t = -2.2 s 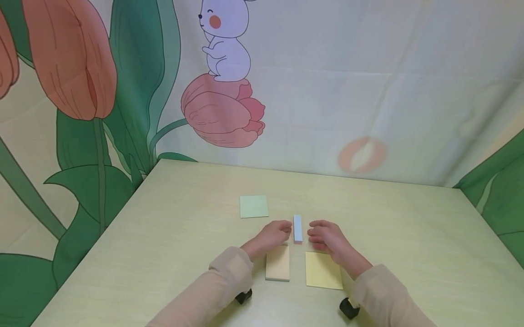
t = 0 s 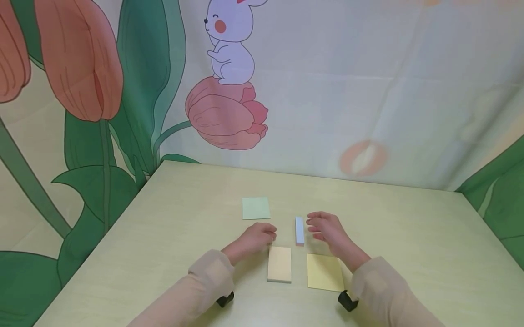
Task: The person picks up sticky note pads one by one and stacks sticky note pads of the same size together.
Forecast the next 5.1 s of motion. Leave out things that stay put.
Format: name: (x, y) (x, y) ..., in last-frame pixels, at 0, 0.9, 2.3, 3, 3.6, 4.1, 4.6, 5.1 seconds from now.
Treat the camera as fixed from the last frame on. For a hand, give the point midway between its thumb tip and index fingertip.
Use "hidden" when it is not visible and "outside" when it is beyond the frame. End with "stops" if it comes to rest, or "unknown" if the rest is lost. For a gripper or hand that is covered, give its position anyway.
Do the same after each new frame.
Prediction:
light green square sticky note pad: (256, 208) (256, 208) (256, 208) (260, 211) (263, 216) (264, 217) stops
left hand: (268, 226) (253, 212) (249, 211) stops
right hand: (298, 212) (278, 205) (264, 202) (267, 205) (267, 209) stops

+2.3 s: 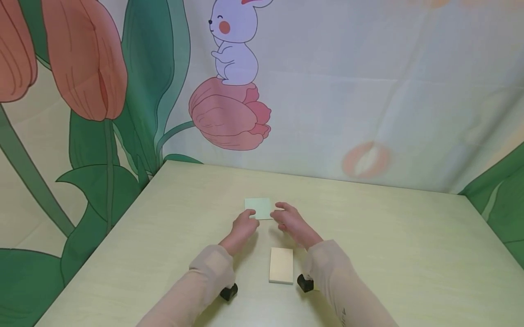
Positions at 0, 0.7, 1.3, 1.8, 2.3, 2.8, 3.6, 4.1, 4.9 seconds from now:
light green square sticky note pad: (259, 209) (262, 211) (265, 216) (266, 218) (266, 218) (267, 221) (267, 226) stops
right hand: (266, 203) (269, 206) (269, 210) (273, 210) (272, 209) (272, 211) (272, 217) (273, 219) (274, 215)

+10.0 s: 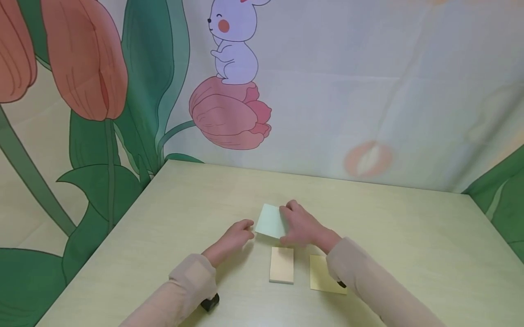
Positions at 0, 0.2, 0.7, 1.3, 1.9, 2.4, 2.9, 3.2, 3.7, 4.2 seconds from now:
light green square sticky note pad: (272, 222) (273, 226) (275, 235) (281, 242) (287, 248) (295, 253) (304, 258) (308, 260) (315, 264) (318, 267)
left hand: (249, 221) (249, 221) (249, 221) (252, 220) (261, 228) (268, 235) (277, 241) (281, 245) (287, 250) (291, 253)
right hand: (273, 218) (273, 221) (276, 229) (281, 234) (287, 239) (293, 244) (301, 247) (304, 250) (309, 254) (313, 256)

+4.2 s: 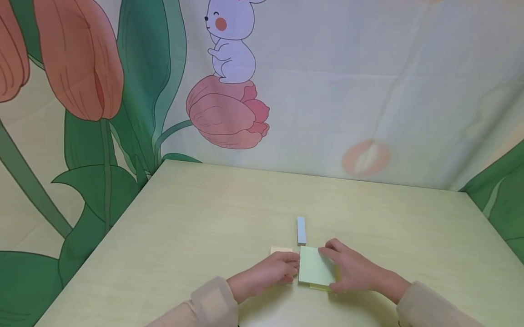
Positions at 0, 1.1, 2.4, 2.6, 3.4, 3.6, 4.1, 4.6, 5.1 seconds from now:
light green square sticky note pad: (317, 266) (323, 271) (326, 273) stops
left hand: (289, 253) (294, 258) (298, 260) (299, 259) unknown
right hand: (312, 256) (316, 261) (322, 247) (329, 245) (327, 253) stops

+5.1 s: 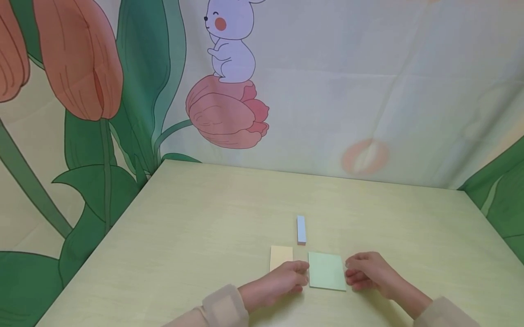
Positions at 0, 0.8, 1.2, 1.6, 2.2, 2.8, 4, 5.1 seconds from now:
left hand: (298, 261) (299, 261) (300, 260) (300, 261) (298, 272) (293, 279) (298, 275) (300, 265)

